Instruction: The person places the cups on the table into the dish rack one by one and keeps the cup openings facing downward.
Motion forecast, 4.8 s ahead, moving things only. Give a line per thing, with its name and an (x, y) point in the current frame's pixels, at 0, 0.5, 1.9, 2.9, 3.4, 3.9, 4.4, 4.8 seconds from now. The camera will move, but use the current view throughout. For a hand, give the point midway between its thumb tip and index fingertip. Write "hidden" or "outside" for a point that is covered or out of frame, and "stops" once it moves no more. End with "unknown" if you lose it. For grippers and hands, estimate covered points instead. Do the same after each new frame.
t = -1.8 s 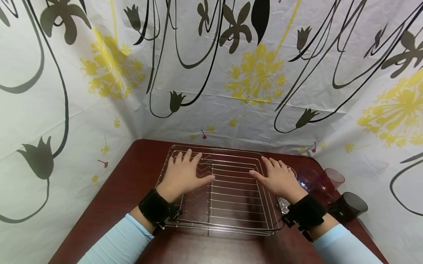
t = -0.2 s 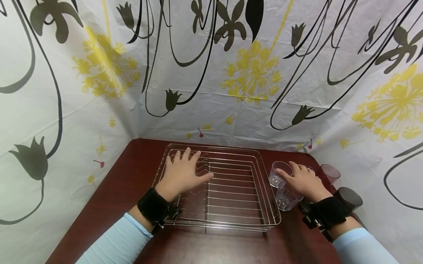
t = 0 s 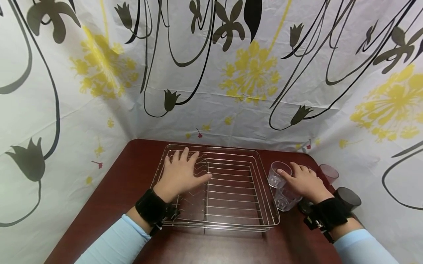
small dark smoky faceted cup: (304, 207) (304, 207) (304, 207) (304, 207) (304, 207) (309, 205) (312, 201) (313, 196)
right hand: (289, 168) (295, 170) (313, 183) (311, 188) (312, 190) (313, 189) (317, 186) (317, 179)

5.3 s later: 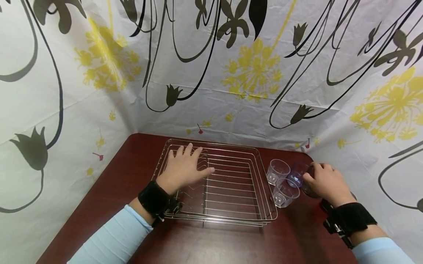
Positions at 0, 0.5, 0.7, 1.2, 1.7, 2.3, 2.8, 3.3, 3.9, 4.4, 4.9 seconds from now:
small dark smoky faceted cup: (309, 183) (303, 174) (298, 172) (289, 167) (277, 164) (268, 162) (260, 162) (252, 161) (244, 162) (235, 165) (227, 168)
right hand: (312, 169) (302, 162) (297, 158) (288, 156) (278, 151) (268, 149) (261, 149) (253, 149) (243, 152) (235, 155) (226, 157)

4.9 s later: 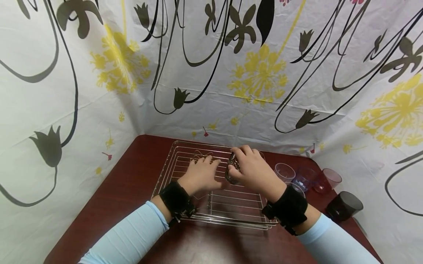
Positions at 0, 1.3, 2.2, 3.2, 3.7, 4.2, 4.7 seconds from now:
left hand: (225, 173) (227, 177) (223, 176) (228, 168) (236, 167) (242, 165) (246, 166)
right hand: (232, 158) (229, 162) (233, 169) (237, 172) (239, 170) stops

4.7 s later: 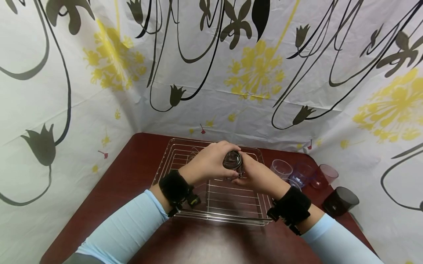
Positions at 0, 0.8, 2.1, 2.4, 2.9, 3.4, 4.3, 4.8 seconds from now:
left hand: (242, 163) (242, 164) (237, 159) (236, 160) (235, 158) stops
right hand: (236, 167) (247, 166) (264, 165) (267, 164) stops

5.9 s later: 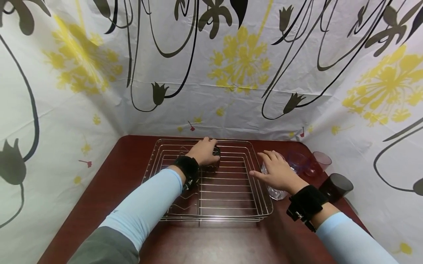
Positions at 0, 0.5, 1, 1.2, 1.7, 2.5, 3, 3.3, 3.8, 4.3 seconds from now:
left hand: (221, 149) (224, 151) (212, 154) (206, 157) (195, 162) (192, 169) (195, 174) stops
right hand: (258, 163) (255, 163) (255, 164) (255, 163) (257, 164) (263, 168) (268, 171) (271, 171) (274, 173) (273, 176)

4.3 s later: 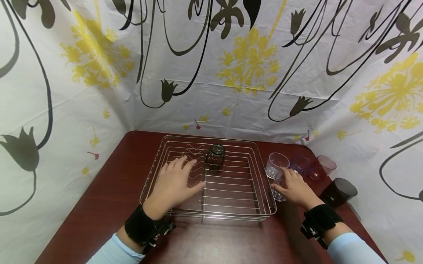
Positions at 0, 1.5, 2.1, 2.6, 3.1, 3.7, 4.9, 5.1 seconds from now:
clear faceted plastic cup: (280, 189) (280, 188) (281, 189) (285, 188) (286, 185) (288, 182) (281, 167) (281, 164)
left hand: (202, 173) (204, 174) (205, 173) (207, 170) (210, 163) (210, 163) (219, 164) (220, 165)
right hand: (278, 177) (279, 179) (281, 179) (284, 178) (287, 175) (288, 172) (279, 157) (278, 155)

